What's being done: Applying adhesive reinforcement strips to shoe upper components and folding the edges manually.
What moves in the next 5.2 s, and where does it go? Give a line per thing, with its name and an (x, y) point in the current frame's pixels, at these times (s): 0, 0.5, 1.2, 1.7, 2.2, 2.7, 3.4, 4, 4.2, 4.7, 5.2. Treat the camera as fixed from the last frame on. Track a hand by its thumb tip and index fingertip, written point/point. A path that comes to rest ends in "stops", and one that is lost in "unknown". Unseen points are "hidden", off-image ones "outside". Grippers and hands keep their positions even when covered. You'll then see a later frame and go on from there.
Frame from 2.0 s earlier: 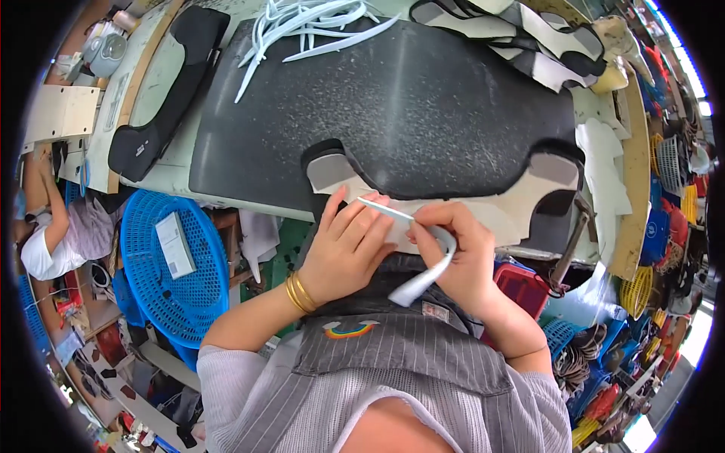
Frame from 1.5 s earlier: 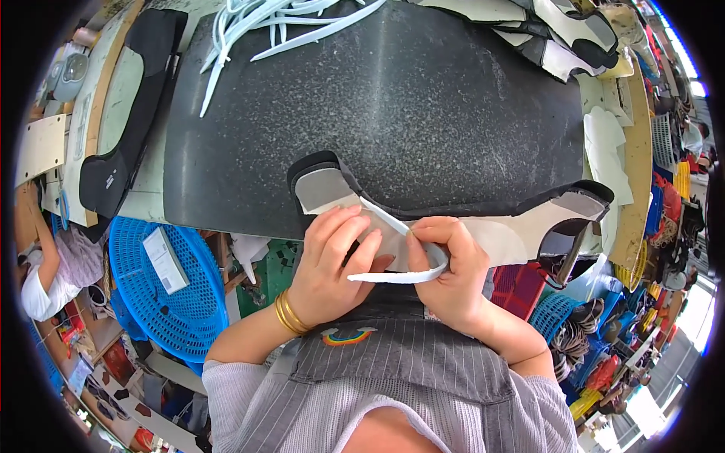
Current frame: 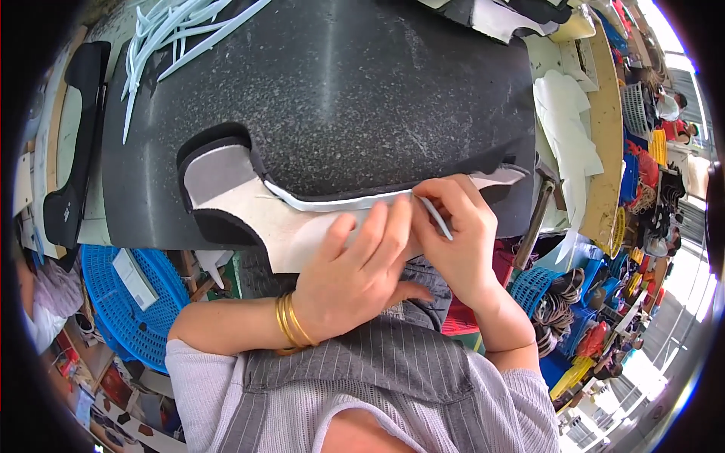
black shoe upper with beige backing and black lining: (357, 229) (364, 220) (360, 228) (362, 220) (355, 225) (335, 224) (331, 233) (335, 227) (360, 240) (343, 227) (331, 215)
left hand: (413, 290)/(396, 212) (432, 281)/(412, 201) (442, 276)/(435, 196) (355, 261)/(375, 233) (327, 278)/(345, 262) (299, 210)/(297, 203) (291, 237)/(302, 212) (325, 253)/(336, 220) (322, 258)/(334, 226) (380, 264)/(385, 222) (373, 268)/(381, 220)
right hand: (417, 204)/(418, 190) (445, 199)/(449, 186) (458, 172)/(461, 161) (485, 169)/(507, 171) (372, 207)/(362, 165) (366, 230)/(358, 209) (366, 243)/(354, 222) (386, 257)/(366, 217) (423, 255)/(403, 222) (408, 294)/(410, 279) (393, 277)/(403, 237)

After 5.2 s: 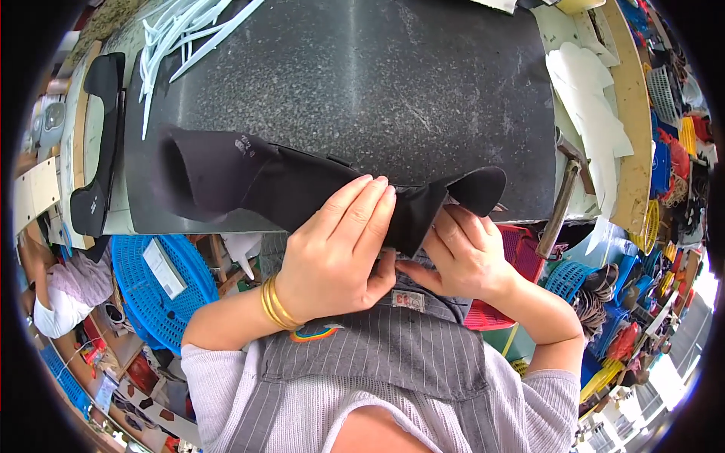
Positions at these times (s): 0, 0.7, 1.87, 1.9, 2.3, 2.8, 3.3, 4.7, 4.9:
black shoe upper with beige backing and black lining: (340, 195) (335, 196) (336, 192) (334, 194) (340, 202) (340, 210) (341, 205) (364, 181) (348, 200)
left hand: (383, 250)/(388, 198) (391, 243)/(382, 221) (409, 200)/(411, 180) (409, 209)/(412, 187) (408, 233)/(427, 201) (414, 228)/(440, 185) (417, 232)/(438, 184) (353, 253)/(357, 225) (284, 271)/(282, 257)
right hand: (409, 262)/(416, 218) (419, 254)/(425, 210) (413, 237)/(434, 178) (415, 240)/(432, 182) (460, 167)/(460, 161) (459, 166)/(466, 151) (447, 154)/(455, 145) (350, 285)/(340, 198) (315, 273)/(308, 194)

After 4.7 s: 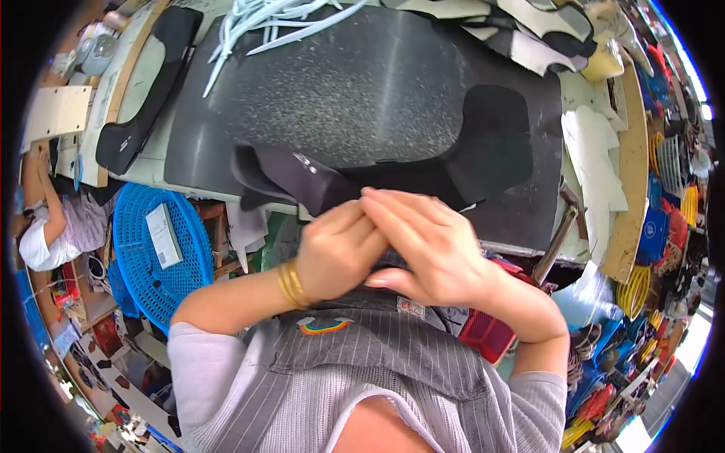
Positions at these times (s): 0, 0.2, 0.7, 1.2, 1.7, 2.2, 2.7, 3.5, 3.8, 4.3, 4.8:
black shoe upper with beige backing and black lining: (402, 185) (387, 196) (403, 178) (399, 178) (393, 181) (397, 187) (400, 199) stops
left hand: (376, 247)/(386, 222) (310, 250)/(315, 234) (324, 218)/(328, 172) (318, 176)/(310, 168) (318, 156)/(307, 135) (313, 158)/(298, 139) (303, 160)/(291, 145) (314, 133)/(300, 146) (312, 147)/(291, 145) (312, 145)/(304, 136) (306, 148)/(305, 138)
right hand: (372, 270)/(382, 193) (341, 255)/(355, 183) (375, 183)/(379, 172) (373, 178)/(375, 168) (373, 181)/(374, 168) (365, 219)/(362, 203) (342, 217)/(332, 191) (323, 222)/(314, 158) (322, 219)/(317, 159) stops

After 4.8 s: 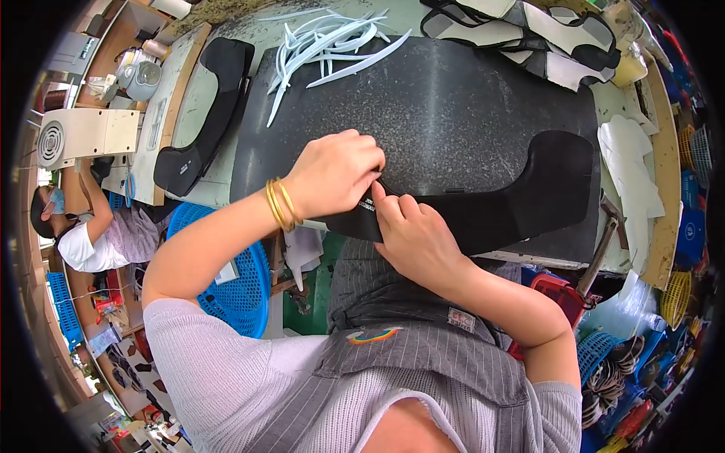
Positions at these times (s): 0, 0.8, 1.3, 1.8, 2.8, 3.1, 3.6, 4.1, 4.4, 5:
black shoe upper with beige backing and black lining: (455, 222) (445, 225) (450, 221) (448, 220) (452, 209) (433, 234) (449, 234) (438, 268) (416, 248) (393, 252)
left hand: (371, 179)/(369, 170) (348, 165)/(350, 146) (392, 246)/(406, 218) (434, 256)/(457, 232) (432, 216)/(435, 179) (399, 225)/(411, 198) (419, 205)/(415, 234) (408, 195)/(431, 220) (390, 195)/(416, 201) (327, 207)/(366, 182)
right hand: (385, 239)/(380, 186) (395, 246)/(366, 193) (460, 260)/(442, 236) (482, 267)/(482, 232) (542, 200)/(514, 176) (470, 211)/(459, 202) (472, 204)/(486, 234) (486, 190)/(489, 214) (500, 190)/(473, 214) (415, 282)/(420, 267)

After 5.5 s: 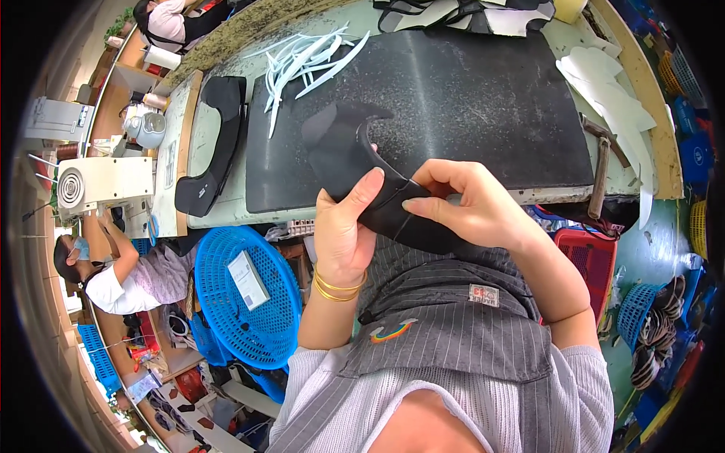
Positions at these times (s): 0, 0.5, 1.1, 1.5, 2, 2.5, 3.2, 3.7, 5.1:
black shoe upper with beige backing and black lining: (385, 204) (384, 203) (423, 186) (416, 206) (433, 219) (338, 123) (422, 167) (422, 175) (224, 143)
left hand: (371, 171)/(367, 151) (370, 191)/(364, 159) (428, 207)/(438, 182) (420, 219)/(439, 191) (394, 214)/(409, 197) (281, 167)/(284, 138) (370, 208)/(332, 158) (370, 209)/(328, 142) (468, 19)/outside
right hand: (406, 207)/(413, 200) (401, 212)/(411, 199) (481, 212)/(475, 173) (478, 217)/(462, 184) (461, 216)/(444, 196) (486, 133)/(477, 104) (424, 194)/(396, 174) (424, 200)/(399, 183) (479, 16)/outside

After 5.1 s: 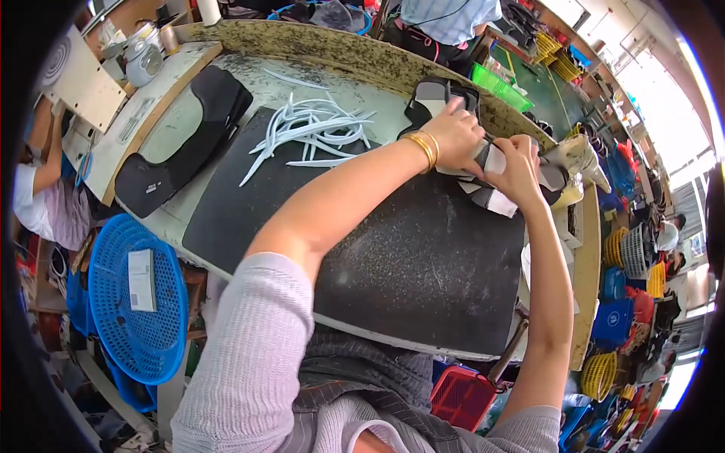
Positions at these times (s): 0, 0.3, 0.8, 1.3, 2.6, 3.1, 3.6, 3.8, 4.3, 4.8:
black shoe upper with beige and grey backing: (489, 156) (410, 285) (380, 274) (380, 274) (380, 274) (382, 284) (384, 266) (383, 263) (383, 264) (388, 250)
white notched reinforcement sheet: hidden hidden (551, 269) (552, 238) (378, 278) (383, 284) (389, 266) (388, 263) (385, 263) (389, 248)
left hand: (474, 174)/(472, 131) (405, 298)/(411, 259) (490, 298)/(500, 284) (532, 299)/(531, 271) (340, 272)/(339, 248) (343, 287)/(365, 267) (361, 287)/(383, 253) (358, 269)/(380, 251) (360, 267)/(377, 264) (361, 262)/(375, 258)
right hand: (483, 175)/(497, 141) (422, 325)/(440, 272) (536, 260)/(539, 252) (568, 247)/(567, 238) (404, 284)/(406, 261) (404, 292)/(403, 276) (402, 292)/(402, 262) (403, 281)/(405, 264) (405, 283)/(404, 268) (408, 270)/(409, 257)

